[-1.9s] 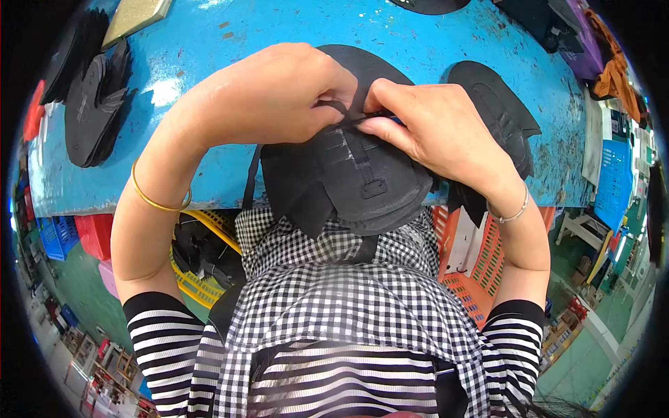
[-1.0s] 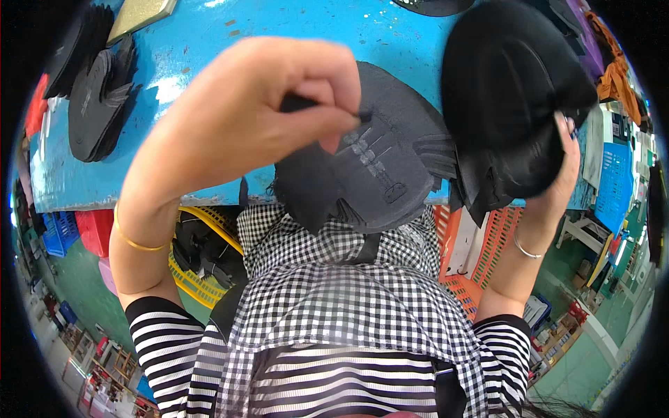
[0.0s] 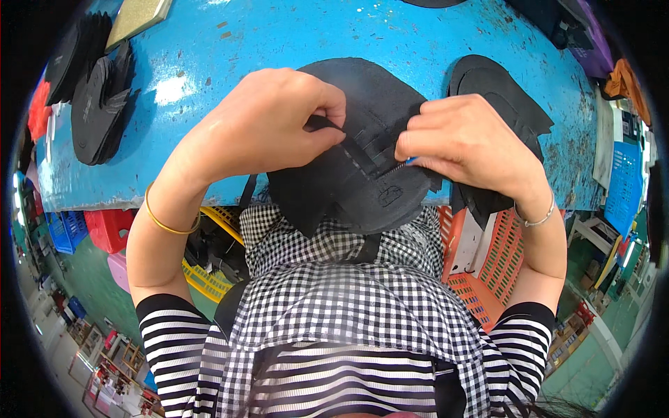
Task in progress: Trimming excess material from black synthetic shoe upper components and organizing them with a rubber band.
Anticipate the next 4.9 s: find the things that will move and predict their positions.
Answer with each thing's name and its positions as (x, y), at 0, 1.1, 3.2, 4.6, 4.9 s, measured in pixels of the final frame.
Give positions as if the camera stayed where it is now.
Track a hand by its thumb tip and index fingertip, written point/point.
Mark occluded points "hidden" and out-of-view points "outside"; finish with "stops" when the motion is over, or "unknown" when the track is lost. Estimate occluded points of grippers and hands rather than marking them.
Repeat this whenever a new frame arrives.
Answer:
blue-handled thread snips: (403, 163) (418, 188) (515, 151) (569, 213) (506, 246)
long black tape strip: (319, 124) (286, 103) (47, 218) (237, 269) hidden
black shoe upper: (358, 148) (350, 145) (527, 121) stops
left hand: (331, 134)/(322, 119) (306, 109)/(298, 105) unknown
right hand: (413, 158)/(415, 146) (412, 173)/(403, 158) (493, 152)/(522, 129) (568, 208)/(553, 225) (540, 211)/(524, 228)

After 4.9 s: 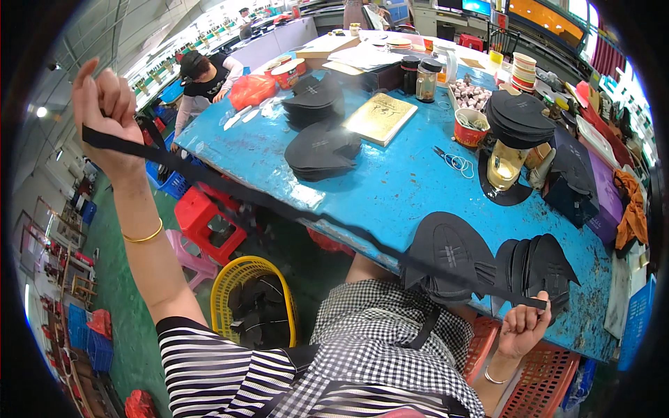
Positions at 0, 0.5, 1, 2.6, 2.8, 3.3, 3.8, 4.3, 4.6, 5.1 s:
blue-handled thread snips: (526, 311) (423, 314) (592, 330) (431, 313) (439, 304) (495, 257) (490, 263) (467, 268) (460, 259) (462, 248)
long black tape strip: (303, 216) (386, 312) (449, 315) (413, 296) (424, 286) (391, 222) (444, 252) (443, 250) (441, 239) (442, 235)
left hand: (100, 77)/(116, 60) (379, 292)/(399, 277) (313, 268)/(318, 259) (409, 300)/(411, 294) (417, 286)/(419, 280) (431, 227)/(428, 223) (445, 258)/(444, 255) (442, 254)/(442, 244) (440, 245)/(441, 237) (442, 241)/(443, 236)
right hand: (548, 301)/(539, 313) (415, 307)/(402, 313) (578, 333)/(577, 329) (422, 316)/(423, 305) (425, 311)/(429, 296) (487, 262)/(488, 258) (484, 266)/(486, 261) (470, 273)/(473, 265) (466, 263)/(468, 254) (457, 253)/(466, 246)

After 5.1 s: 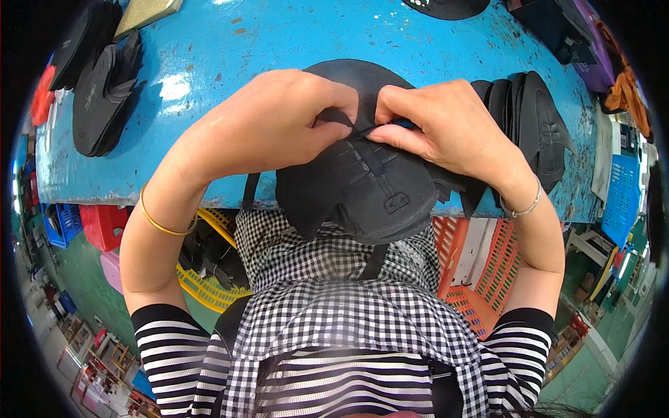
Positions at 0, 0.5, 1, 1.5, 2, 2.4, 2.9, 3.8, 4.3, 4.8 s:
blue-handled thread snips: (385, 127) (333, 202) (588, 167) (403, 165) (389, 139) (392, 130) (404, 121) (598, 164) (407, 162) (387, 139)
long black tape strip: (332, 117) (220, 140) (352, 140) (342, 130) (339, 119) (342, 117) (335, 99) (351, 140) (356, 136) (341, 110)
black shoe upper: (361, 155) (353, 139) (523, 139) (516, 126) (516, 126) (516, 126) (516, 126) hidden hidden hidden
black shoe upper: hidden hidden (376, 156) (372, 151) (372, 152) (369, 153) (511, 128) stops
left hand: (338, 130)/(336, 116) (245, 3)/outside (368, 166)/(364, 154) (348, 143)/(336, 124) (344, 129)/(344, 116) (339, 128)/(345, 114) (343, 107)/(345, 97) (361, 161)/(360, 151) (362, 155)/(360, 145) (345, 129)/(341, 113)
right hand: (378, 144)/(393, 119) (369, 190)/(357, 162) (581, 164)/(575, 151) (418, 168)/(421, 156) (402, 146)/(404, 132) (385, 147)/(401, 122) (396, 136)/(410, 119) (586, 161)/(579, 144) (415, 165)/(420, 154) (401, 143)/(404, 129)

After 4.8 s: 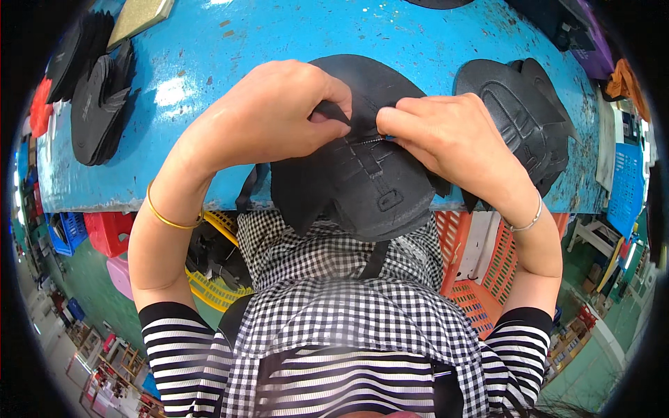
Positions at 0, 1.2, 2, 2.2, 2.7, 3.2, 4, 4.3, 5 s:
blue-handled thread snips: (380, 138) (583, 137) (396, 169) (391, 146) (385, 121) (323, 184) (516, 146) (386, 165) (384, 125)
long black tape strip: (331, 111) (297, 101) (337, 113) (342, 112) (343, 105) (229, 144) (347, 134) (335, 112) (341, 112)
black shoe upper: (361, 153) (526, 105) (517, 123) (517, 123) (517, 123) (517, 123) hidden hidden hidden
black shoe upper: hidden (364, 156) (362, 153) (362, 154) (364, 154) (363, 136) (513, 119) stops
left hand: (337, 130)/(332, 114) (347, 126)/(343, 118) (344, 136)/(338, 116) (343, 131)/(339, 117) (342, 121)/(339, 110) outside (353, 156)/(351, 143) (342, 128)/(332, 110) (334, 121)/(339, 110)
right hand: (395, 142)/(397, 128) (566, 135)/(560, 116) (408, 164)/(410, 154) (401, 152)/(403, 139) (381, 134)/(397, 112) (362, 175)/(358, 153) (500, 148)/(501, 130) (402, 165)/(407, 157) (382, 139)/(399, 118)

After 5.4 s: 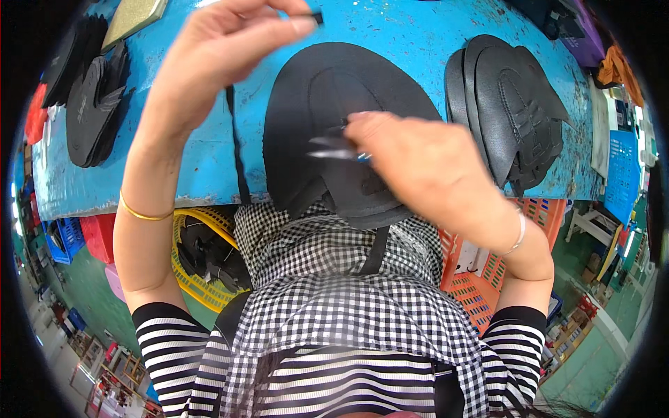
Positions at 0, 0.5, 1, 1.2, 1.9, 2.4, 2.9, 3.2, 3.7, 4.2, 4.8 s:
blue-handled thread snips: (347, 152) (547, 107) (517, 158) (409, 172) (410, 131) (399, 132) (400, 138) (338, 181) (591, 148) (393, 161) (399, 121)
long black tape strip: (236, 141) (282, 75) (361, 136) (359, 132) (348, 109) (330, 103) (257, 155) (219, 125) (335, 111) (341, 112) (336, 107)
black shoe upper: (345, 125) (480, 74) (508, 110) (508, 110) (508, 110) (508, 110) (508, 110) (508, 110) hidden hidden hidden
black shoe upper: hidden (365, 145) (365, 145) (366, 143) (363, 146) (359, 143) (353, 138) (356, 127) (497, 95) stops
left hand: (287, 31)/(295, 26) (342, 103)/(334, 93) (365, 158)/(363, 144) (358, 146)/(354, 127) (347, 122)/(349, 110) (336, 120)/(335, 108) (321, 63)/(326, 60) outside (345, 137)/(342, 127) (347, 130)/(340, 109) (335, 117)/(337, 104)
right hand: (368, 156)/(368, 134) (516, 104)/(509, 90) (496, 154)/(499, 139) (417, 174)/(418, 164) (403, 143)/(412, 124) (391, 144)/(414, 120) (388, 142)/(397, 128) (370, 174)/(362, 147) (580, 138)/(571, 120) (405, 163)/(409, 151) (394, 132)/(408, 118)

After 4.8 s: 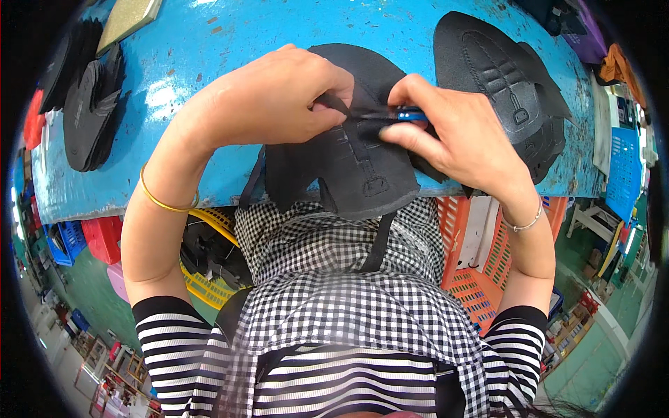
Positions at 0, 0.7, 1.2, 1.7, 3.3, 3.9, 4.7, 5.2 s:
blue-handled thread snips: (397, 116) (316, 169) (571, 114) hidden (209, 250) (217, 267) (217, 262) (219, 261)
long black tape strip: (330, 102) (235, 157) (273, 153) (270, 130) (236, 249) (237, 264) (237, 260) (237, 256)
black shoe upper: (353, 138) (351, 115) (515, 100) (523, 126) hidden hidden hidden hidden
left hand: (329, 112)/(331, 99) (221, 99)/(221, 93) (290, 144)/(289, 141) (284, 119)/(279, 115) (240, 240)/(239, 236) (234, 254)/(233, 250) (233, 252)/(232, 248) (234, 247)/(235, 242)
right hand: (392, 128)/(407, 112) (350, 168)/(344, 138) (564, 114)/(552, 106) (342, 235)/(333, 235) (216, 255)/(219, 254) (224, 270)/(228, 268) (224, 264)/(228, 259) (227, 262)/(230, 257)

